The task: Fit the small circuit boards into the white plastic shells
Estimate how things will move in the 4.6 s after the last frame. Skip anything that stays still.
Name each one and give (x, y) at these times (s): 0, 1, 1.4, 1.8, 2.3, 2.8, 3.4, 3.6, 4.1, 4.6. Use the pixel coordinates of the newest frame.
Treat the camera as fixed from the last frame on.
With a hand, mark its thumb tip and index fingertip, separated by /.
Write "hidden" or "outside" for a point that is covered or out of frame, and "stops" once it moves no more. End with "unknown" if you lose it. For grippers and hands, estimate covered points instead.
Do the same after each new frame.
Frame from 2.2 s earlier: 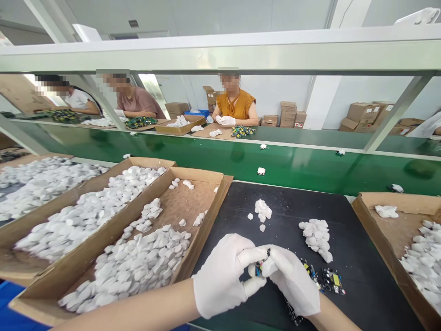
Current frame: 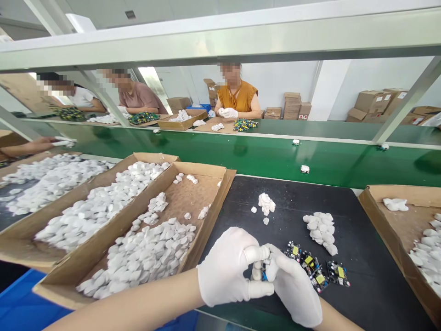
small circuit board: (265, 270) (266, 258) (264, 262) (267, 269) (265, 264) (264, 262) (261, 253) (260, 256) (261, 265) (262, 274)
white plastic shell: (271, 269) (273, 262) (273, 259) (272, 269) (268, 260) (267, 256) (269, 250) (267, 254) (270, 262) (270, 275)
left hand: (271, 281)/(274, 268) (268, 274)/(281, 244) (273, 272)/(281, 250) (277, 290)/(282, 249) (275, 294)/(275, 247) (274, 289)/(273, 247) (271, 268)/(274, 233) (270, 273)/(275, 240) (267, 272)/(283, 254) (270, 282)/(290, 267)
right hand: (270, 256)/(273, 275) (264, 257)/(265, 266) (272, 245)/(271, 265) (273, 254)/(268, 273) (267, 252)/(261, 275) (264, 253)/(262, 274) (275, 244)/(262, 260) (271, 250)/(261, 265) (263, 258)/(267, 268) (268, 255)/(273, 278)

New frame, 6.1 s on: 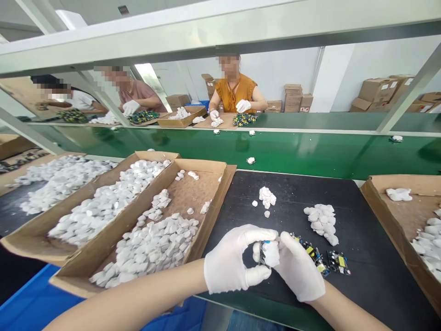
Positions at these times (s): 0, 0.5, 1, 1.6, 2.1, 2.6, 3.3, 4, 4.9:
left hand: (268, 267)/(282, 240) (272, 275)/(282, 251) (273, 278)/(282, 243) (270, 257)/(274, 232) (274, 264)/(281, 239) (275, 269)/(281, 241) (273, 271)/(279, 238) (275, 265)/(274, 234) (276, 268)/(281, 245)
right hand: (279, 232)/(271, 260) (270, 243)/(272, 270) (270, 244)/(271, 274) (277, 235)/(273, 254) (268, 248)/(266, 255) (272, 238)/(269, 253) (267, 248)/(266, 256) (262, 251)/(261, 250) (267, 259)/(263, 259)

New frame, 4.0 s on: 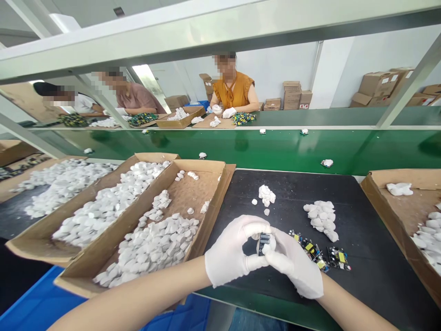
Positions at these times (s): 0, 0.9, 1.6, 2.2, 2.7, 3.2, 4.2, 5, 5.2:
small circuit board: (264, 243) (267, 251) (266, 245) (263, 247) (265, 251) (265, 249) (261, 247) (259, 261) (257, 263)
white plastic shell: (271, 245) hidden hidden (267, 245) (271, 249) (270, 249) (265, 246) (263, 262) (261, 266)
left hand: (274, 262)/(273, 232) (275, 265)/(279, 242) (272, 261)/(276, 234) (268, 251)/(278, 232) (270, 256)/(277, 239) (266, 259)/(273, 233) (264, 255)/(272, 229) (277, 282)/(269, 259) (276, 294)/(268, 258)
right hand: (260, 248)/(260, 247) (266, 256)/(262, 256) (265, 250)/(261, 252) (267, 235)/(270, 253) (265, 241)/(265, 249) (264, 242)/(265, 253) (265, 239)/(265, 254) (259, 256)/(251, 253) (256, 274)/(250, 263)

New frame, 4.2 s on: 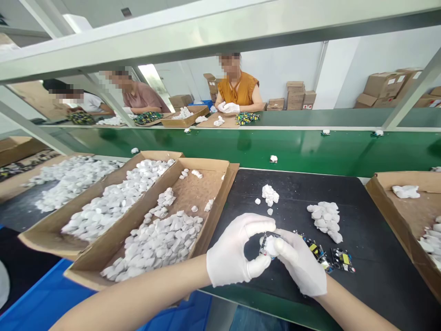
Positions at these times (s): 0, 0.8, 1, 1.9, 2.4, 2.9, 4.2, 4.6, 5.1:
small circuit board: (267, 246) (265, 259) (264, 262) (262, 241) (262, 235) (273, 222) (307, 170) stops
white plastic shell: (271, 246) (270, 261) (268, 264) (261, 245) (262, 238) (273, 226) (307, 168) stops
left hand: (269, 255)/(277, 228) (282, 281)/(274, 258) (281, 293)/(274, 257) (273, 256)/(279, 230) (272, 244)/(275, 227) (258, 211)/(263, 201) (257, 217)/(262, 208) (259, 230)/(269, 218) (259, 230)/(267, 217)
right hand: (271, 238)/(270, 254) (265, 254)/(256, 252) (262, 273)/(255, 262) (266, 242)/(256, 252) (278, 227)/(254, 238) (274, 220)/(270, 221) (331, 201)/(329, 204) (337, 240)/(341, 238) (341, 241)/(341, 237)

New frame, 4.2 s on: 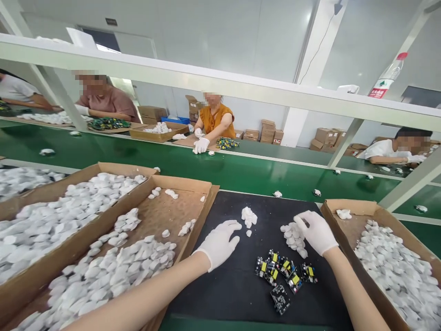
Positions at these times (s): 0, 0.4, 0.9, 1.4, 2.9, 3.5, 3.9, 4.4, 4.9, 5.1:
small circuit board: (262, 268) (262, 268) (262, 268) (262, 268) (248, 267) (243, 263) (243, 257) (248, 259) (251, 261) (251, 266)
left hand: (236, 238)/(241, 228) (238, 251)/(246, 238) (238, 251)/(245, 238) (245, 253)/(258, 244) (246, 277)/(253, 254) (238, 272)/(247, 252) (241, 264)/(243, 252) (249, 261)/(250, 251) (254, 274)/(255, 247) (254, 268)/(257, 253)
right hand: (297, 220)/(296, 223) (302, 254)/(304, 252) (305, 254)/(305, 251) (308, 244)/(302, 242) (261, 229)/(259, 226) (259, 240)/(252, 229) (253, 252)/(246, 245) (254, 252)/(247, 245) (255, 251)/(251, 239) (259, 251)/(249, 245)

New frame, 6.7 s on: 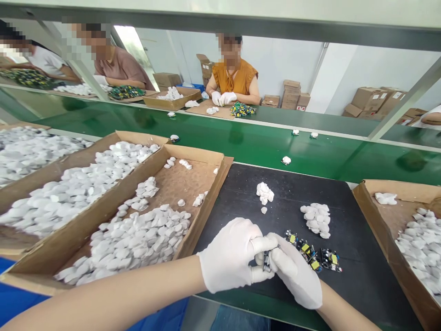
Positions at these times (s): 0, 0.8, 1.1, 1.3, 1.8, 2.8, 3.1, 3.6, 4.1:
small circuit board: (267, 260) (267, 257) (266, 247) (265, 251) (266, 246) (266, 248) (265, 250) stops
white plastic shell: (274, 259) (274, 257) (274, 249) (272, 252) (272, 247) (272, 249) (270, 252) (268, 257) (265, 253)
left hand: (273, 264)/(271, 257) (273, 268)/(277, 247) (271, 270)/(279, 231) (274, 272)/(280, 240) (273, 265)/(281, 235) (273, 270)/(281, 236) (274, 271)/(280, 240) (272, 279)/(283, 243) (272, 275)/(280, 237)
right hand: (271, 246)/(272, 261) (270, 250)/(269, 259) (266, 251)/(267, 254) (268, 250)/(264, 262) (264, 246)/(269, 265) (270, 246)/(271, 271) (272, 246)/(269, 270) (270, 254)/(257, 265) (265, 246)/(255, 259)

